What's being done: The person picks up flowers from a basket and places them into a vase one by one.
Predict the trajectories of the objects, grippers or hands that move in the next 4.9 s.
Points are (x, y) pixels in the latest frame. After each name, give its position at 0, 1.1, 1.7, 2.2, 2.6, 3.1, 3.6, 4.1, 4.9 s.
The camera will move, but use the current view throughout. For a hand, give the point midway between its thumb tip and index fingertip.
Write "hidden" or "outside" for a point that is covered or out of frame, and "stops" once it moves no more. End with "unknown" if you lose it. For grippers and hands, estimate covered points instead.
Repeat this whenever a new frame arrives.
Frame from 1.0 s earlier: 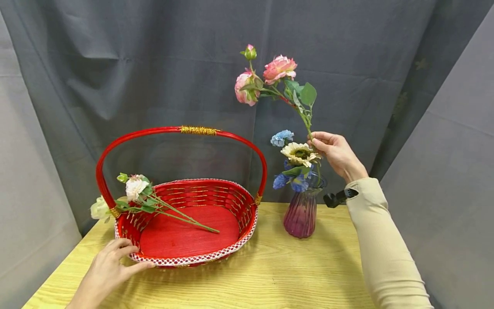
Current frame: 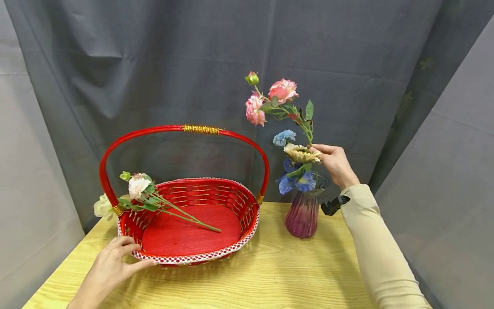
pink peony spray with two blooms: (283, 108) (273, 129) (264, 142) stops
right hand: (316, 147) (318, 164) (327, 164) (330, 164) (319, 173) (291, 184) (262, 191) (241, 187) (205, 191)

